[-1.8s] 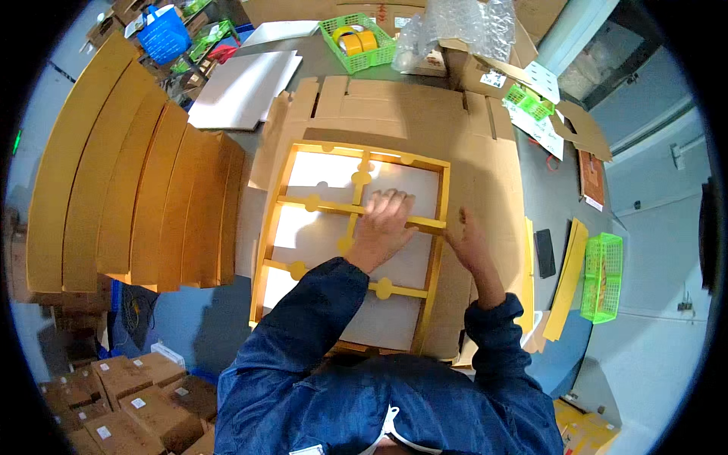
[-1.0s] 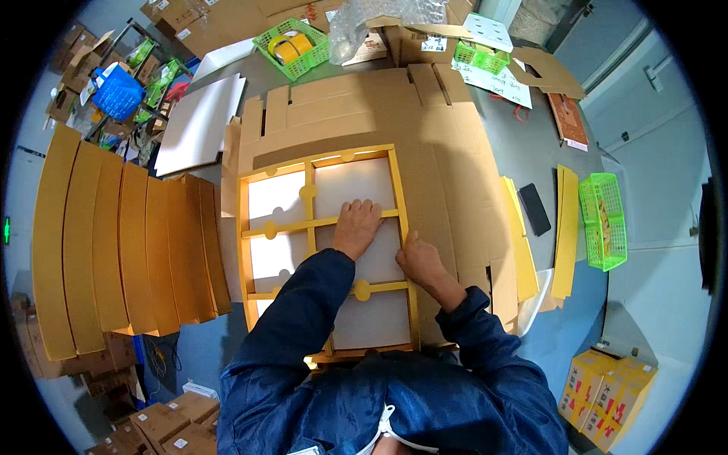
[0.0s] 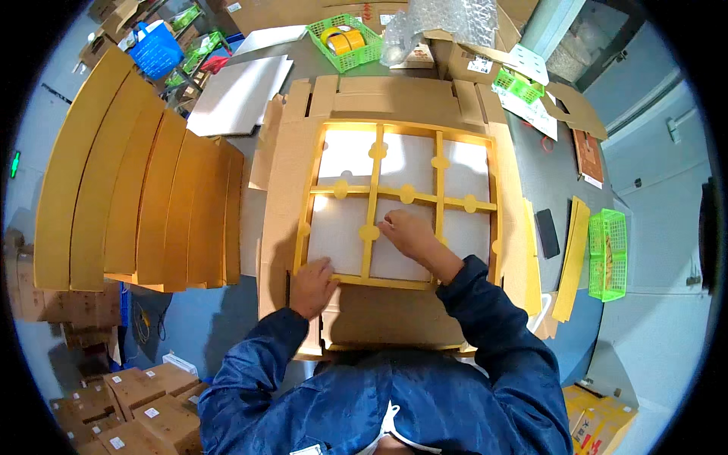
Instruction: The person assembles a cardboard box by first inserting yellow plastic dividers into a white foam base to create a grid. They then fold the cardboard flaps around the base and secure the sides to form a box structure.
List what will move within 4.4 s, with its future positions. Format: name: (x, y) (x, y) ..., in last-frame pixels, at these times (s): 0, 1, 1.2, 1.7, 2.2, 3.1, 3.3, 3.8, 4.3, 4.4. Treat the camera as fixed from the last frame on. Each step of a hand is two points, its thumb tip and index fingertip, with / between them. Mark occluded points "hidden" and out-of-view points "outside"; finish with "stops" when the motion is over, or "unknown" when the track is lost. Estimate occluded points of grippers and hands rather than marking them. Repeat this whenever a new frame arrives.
yellow box tray with dividers and white foam: (400, 200) (386, 222) (387, 223) (380, 219) (421, 189) hidden (53, 173) (48, 165) stops
left hand: (337, 285)/(333, 271) (354, 264)/(351, 255) (354, 265)/(353, 254) (292, 225)/(274, 210) (286, 258)/(246, 239) unknown
right hand: (383, 225)/(391, 220) (371, 251)/(367, 241) (372, 255)/(368, 241) (429, 310)/(420, 312) (431, 307)/(437, 284) (464, 328)/(441, 235) (471, 283)/(463, 232) (479, 274)/(470, 243) (481, 269)/(475, 242) (465, 265)/(456, 239)

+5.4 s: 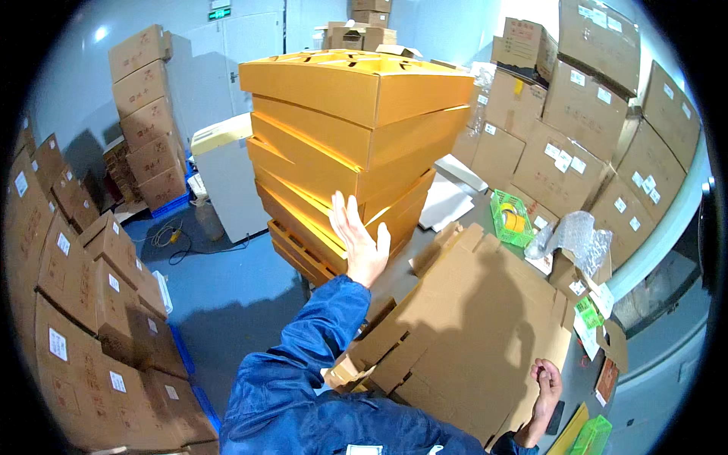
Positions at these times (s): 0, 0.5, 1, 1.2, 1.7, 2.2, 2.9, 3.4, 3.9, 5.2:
flat die-cut cardboard box blank: (472, 336) (472, 336) (479, 345) (476, 341) (479, 342) (482, 342) (491, 353) (485, 349) stops
left hand: (382, 226)/(353, 197) (397, 236)/(397, 206) (400, 303)/(389, 285) (398, 301)/(385, 286) (393, 305)/(378, 284) (397, 305)/(382, 283) (399, 309)/(389, 295) (399, 310)/(386, 287) stops
right hand: (544, 371)/(544, 363) (533, 397)/(537, 391) (523, 404)/(536, 397) (527, 400)/(541, 399) (529, 401)/(545, 399) (534, 403)/(541, 403) (537, 405)/(535, 407) (542, 408)/(539, 412) stops

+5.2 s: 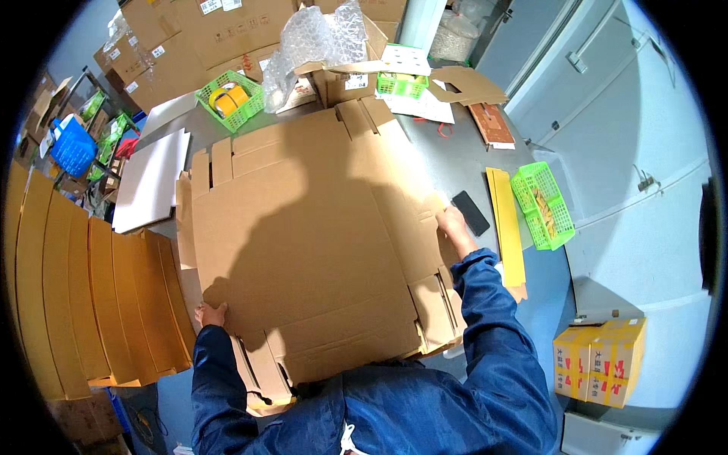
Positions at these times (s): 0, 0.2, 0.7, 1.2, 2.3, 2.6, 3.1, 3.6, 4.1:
flat die-cut cardboard box blank: (313, 239) (307, 238) (322, 231) (321, 228) (311, 220) (303, 233) (313, 238) stops
small yellow cardboard tab: hidden hidden hidden (417, 224) (302, 271) (302, 271) (320, 201) (331, 201) (342, 252)
small yellow cardboard tab: hidden hidden hidden hidden (397, 183) (406, 185) (399, 184) (392, 196) (345, 258)
left hand: (224, 305)/(201, 305) (222, 308)/(199, 305) (391, 234)/(387, 215) (415, 226)/(413, 223) (399, 184)/(395, 179) (393, 198)/(388, 197) (329, 203)/(325, 205) (328, 208)/(326, 204) (338, 245)/(332, 245)
right hand: (437, 213)/(442, 216) (432, 210)/(435, 208) (435, 215)/(430, 217) (424, 222)/(418, 216) (405, 180)/(401, 180) (406, 175)/(399, 177) (402, 187)/(406, 176) (392, 201)/(393, 198) (353, 253)/(346, 251)

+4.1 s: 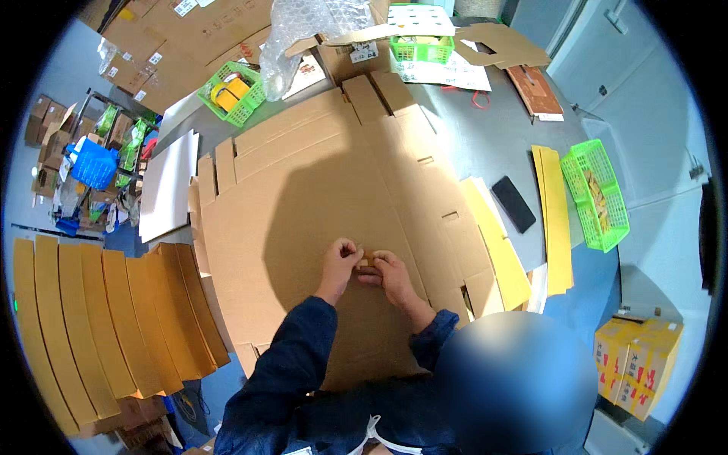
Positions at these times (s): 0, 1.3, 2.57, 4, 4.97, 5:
flat die-cut cardboard box blank: (336, 233) (336, 233) (336, 233) (321, 239) (323, 216) (322, 216)
left hand: (359, 248)/(352, 249) (345, 264)/(345, 245) (307, 300)/(303, 280) (227, 286)/(237, 280) (223, 243)/(228, 239) (222, 242)/(228, 238)
right hand: (377, 257)/(369, 254) (346, 253)/(348, 245) (603, 200)/(604, 193) (240, 296)/(241, 282) (222, 245)/(227, 231) (222, 245)/(227, 232)

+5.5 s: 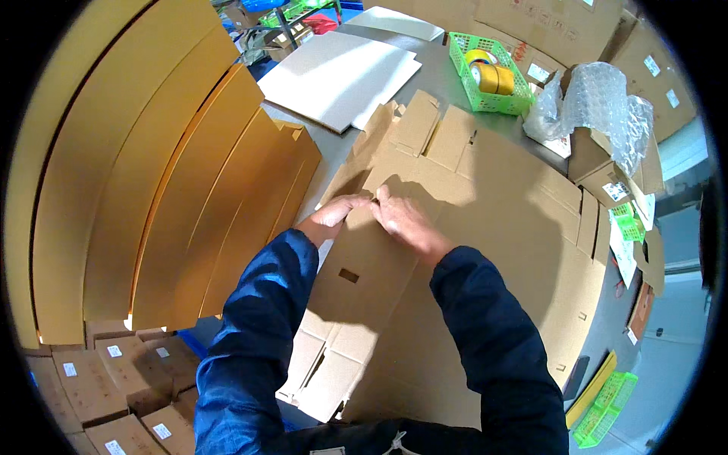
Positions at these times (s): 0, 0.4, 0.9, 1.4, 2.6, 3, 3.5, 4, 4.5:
flat die-cut cardboard box blank: (472, 267) (457, 271) (457, 285) (459, 278) (476, 292) (467, 290) (464, 289) (458, 289) (457, 285)
left hand: (366, 199)/(372, 200) (372, 201)/(379, 207) (364, 199)/(369, 205) (365, 198)/(366, 207) (476, 232)/(479, 222) (529, 234)/(536, 233) (530, 235)/(532, 228) (532, 234)/(536, 231) (491, 302)/(502, 294)
right hand: (370, 207)/(385, 199) (428, 145)/(425, 146) (396, 155)/(405, 151) (507, 170)/(498, 171) (569, 212)/(565, 209) (545, 251)/(544, 246) (542, 250)/(544, 242) (548, 248)/(547, 238) (560, 281)/(542, 292)

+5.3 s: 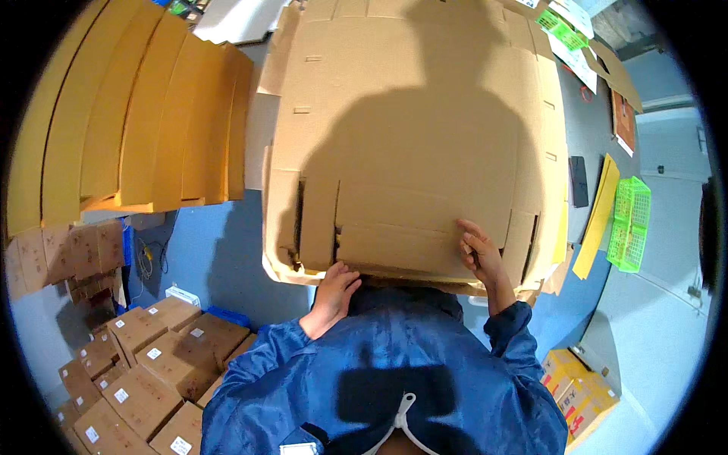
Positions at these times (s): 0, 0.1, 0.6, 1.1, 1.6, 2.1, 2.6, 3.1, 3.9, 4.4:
flat die-cut cardboard box blank: (421, 131) (421, 131) (418, 124) (419, 128) (423, 119) (427, 122) (423, 130) (430, 113) (435, 117) (436, 115)
left hand: (348, 272)/(343, 260) (349, 269)/(338, 251) (341, 253)/(342, 240) (381, 252)/(386, 247) (403, 246)/(411, 241) (404, 246)/(414, 239) (415, 255)/(424, 249) (431, 255)/(433, 252) (326, 262)/(327, 262) (331, 258)/(325, 272)
right hand: (468, 233)/(460, 223) (466, 234)/(460, 224) (463, 231)/(457, 225) (459, 231)/(455, 230) (426, 254)/(434, 231) (422, 242)/(427, 232) (354, 224)/(358, 206) (357, 215)/(361, 198) (360, 219)/(359, 202) (378, 194)/(383, 178)

